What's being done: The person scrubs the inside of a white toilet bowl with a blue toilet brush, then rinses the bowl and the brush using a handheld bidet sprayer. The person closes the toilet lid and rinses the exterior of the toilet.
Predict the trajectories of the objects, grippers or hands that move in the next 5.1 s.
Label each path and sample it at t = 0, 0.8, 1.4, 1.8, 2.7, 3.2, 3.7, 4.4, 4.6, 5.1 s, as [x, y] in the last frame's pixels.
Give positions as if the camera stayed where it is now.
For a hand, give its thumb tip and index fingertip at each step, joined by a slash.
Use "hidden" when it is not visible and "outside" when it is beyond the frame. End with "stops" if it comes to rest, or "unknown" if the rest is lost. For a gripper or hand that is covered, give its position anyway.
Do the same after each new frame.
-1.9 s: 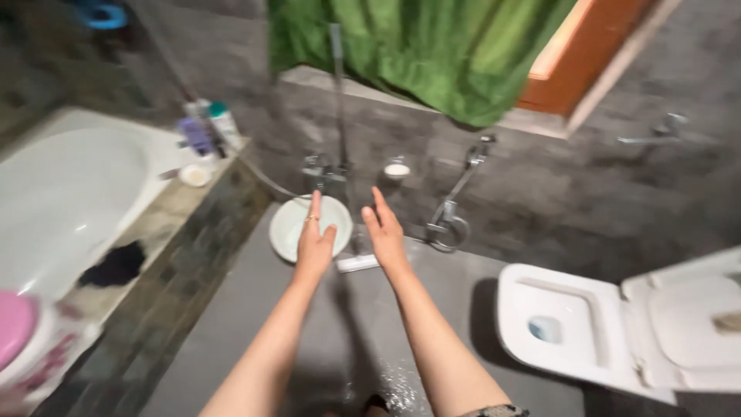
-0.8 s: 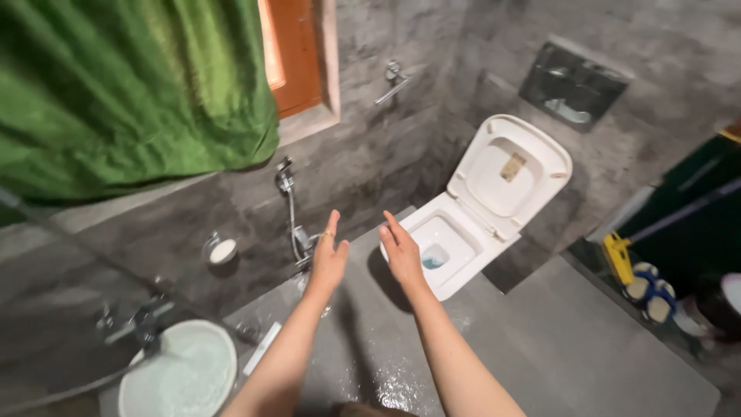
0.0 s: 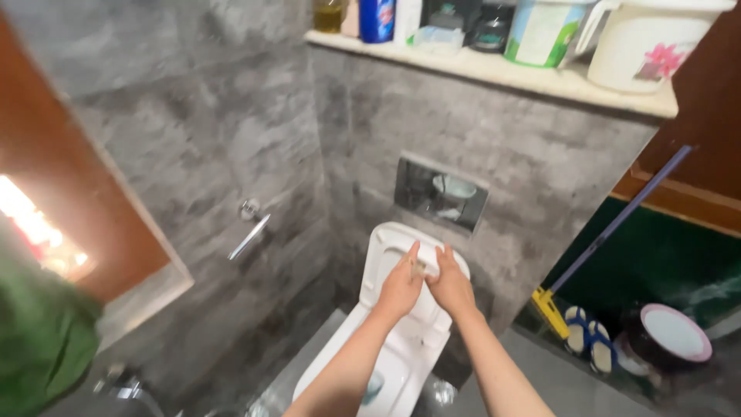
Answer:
white toilet lid: [417, 272] [417, 272] [417, 272] [417, 272] [414, 272] [395, 276] [376, 347] [369, 370] [362, 365] [362, 365]
left hand: [421, 275]/[418, 241] [425, 243]/[423, 217] [412, 245]/[413, 221] [407, 250]/[410, 226] [382, 262]/[382, 240] [373, 284]/[373, 261] [344, 339]/[352, 308] [286, 399]/[296, 368] [253, 397]/[257, 369] [114, 406]/[123, 385]
right hand: [427, 276]/[437, 248] [424, 248]/[438, 215] [431, 250]/[435, 216] [429, 252]/[439, 225] [442, 270]/[439, 248] [423, 266]/[423, 271] [350, 406]/[355, 383] outside [294, 415]/[299, 405] [136, 395]/[144, 393]

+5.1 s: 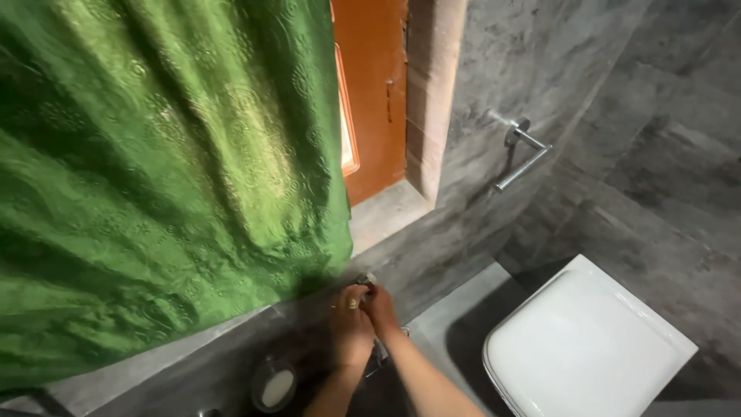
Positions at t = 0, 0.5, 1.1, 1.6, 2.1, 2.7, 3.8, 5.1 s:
chrome bidet sprayer with hose: [365, 290] [507, 273] [721, 373] [664, 368] [532, 299] [405, 305] outside outside
left hand: [357, 306]/[366, 290] [470, 311]/[481, 298] [631, 378]/[611, 381] [585, 403]/[593, 398] [404, 353]/[402, 353] outside [626, 302]/[623, 300] [585, 317]/[599, 325]
right hand: [355, 295]/[358, 295] [514, 258]/[505, 252] [721, 363]/[686, 359] [673, 353]/[650, 356] [555, 285]/[536, 288] [411, 286]/[399, 296] outside outside

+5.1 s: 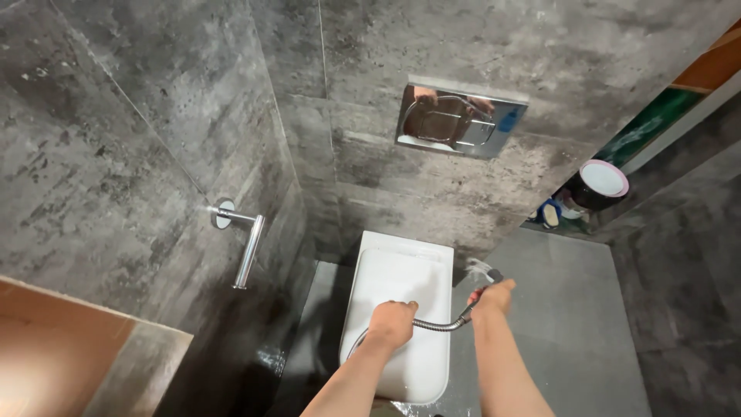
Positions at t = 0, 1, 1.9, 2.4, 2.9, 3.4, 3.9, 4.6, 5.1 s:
chrome bidet sprayer with hose: [482, 293] [509, 287] [517, 281] [498, 283] [503, 280] [534, 301] [537, 370] [525, 398] [513, 411]
left hand: [395, 323]/[407, 319] [450, 317]/[454, 311] [470, 319]/[469, 318] [455, 326]/[458, 324] [455, 325]/[455, 325] [480, 355]/[481, 346] outside outside outside
right hand: [510, 283]/[485, 288] [515, 274]/[505, 274] [514, 270]/[511, 271] [495, 267]/[488, 272] [501, 267]/[497, 269] [541, 289]/[535, 289] [545, 341]/[529, 355] [515, 358]/[502, 374] [503, 379]/[504, 397]

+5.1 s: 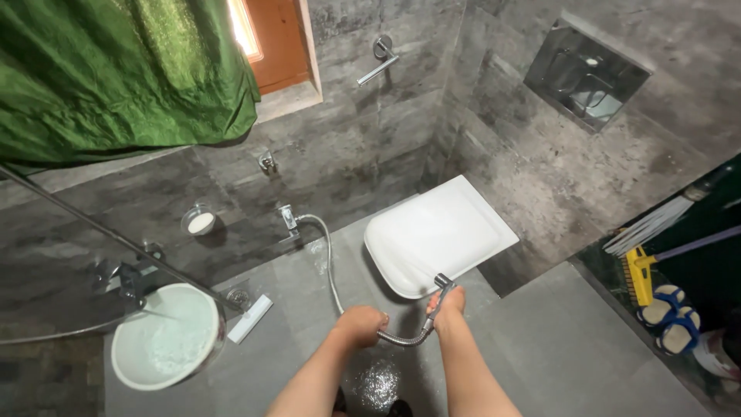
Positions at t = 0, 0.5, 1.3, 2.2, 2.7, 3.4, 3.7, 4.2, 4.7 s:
chrome bidet sprayer with hose: [438, 299] [454, 321] [491, 301] [517, 301] [515, 272] [513, 285] [512, 279] [525, 296] [511, 288]
left hand: [371, 331]/[376, 335] [385, 348]/[389, 352] [409, 321]/[415, 317] [432, 312]/[436, 305] [436, 286]/[436, 286] [440, 287]/[440, 289] [433, 292]/[434, 293] [437, 298]/[440, 296] [427, 300]/[431, 296]
right hand: [453, 288]/[441, 293] [468, 314]/[454, 317] [515, 296]/[492, 294] [539, 307]/[516, 291] [542, 269]/[517, 267] [532, 274]/[513, 276] [541, 272]/[515, 276] [559, 303]/[530, 293] [538, 287]/[516, 286]

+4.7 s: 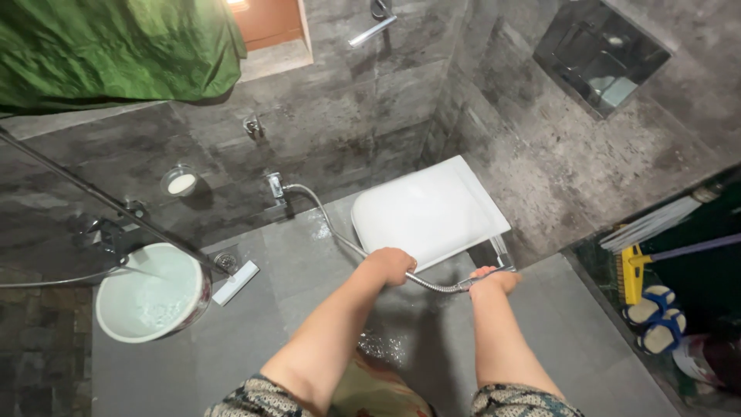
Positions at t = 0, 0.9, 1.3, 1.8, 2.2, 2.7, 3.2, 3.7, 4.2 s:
chrome bidet sprayer with hose: [489, 275] [381, 234] [373, 216] [374, 204] [365, 200] [364, 204] [369, 213] [371, 204] [340, 158]
left hand: [401, 278]/[406, 275] [313, 260]/[320, 258] [341, 235]/[343, 233] [347, 224]/[350, 224] [337, 214]/[342, 215] [339, 217]/[342, 219] [344, 229]/[340, 230] [340, 221]/[336, 222] [315, 196]/[317, 194]
right hand: [517, 275]/[494, 272] [407, 223]/[387, 222] [397, 210]/[383, 206] [394, 197]/[379, 196] [386, 195]/[372, 193] [387, 197]/[372, 197] [391, 203]/[379, 208] [383, 191]/[379, 200] [326, 169]/[334, 149]

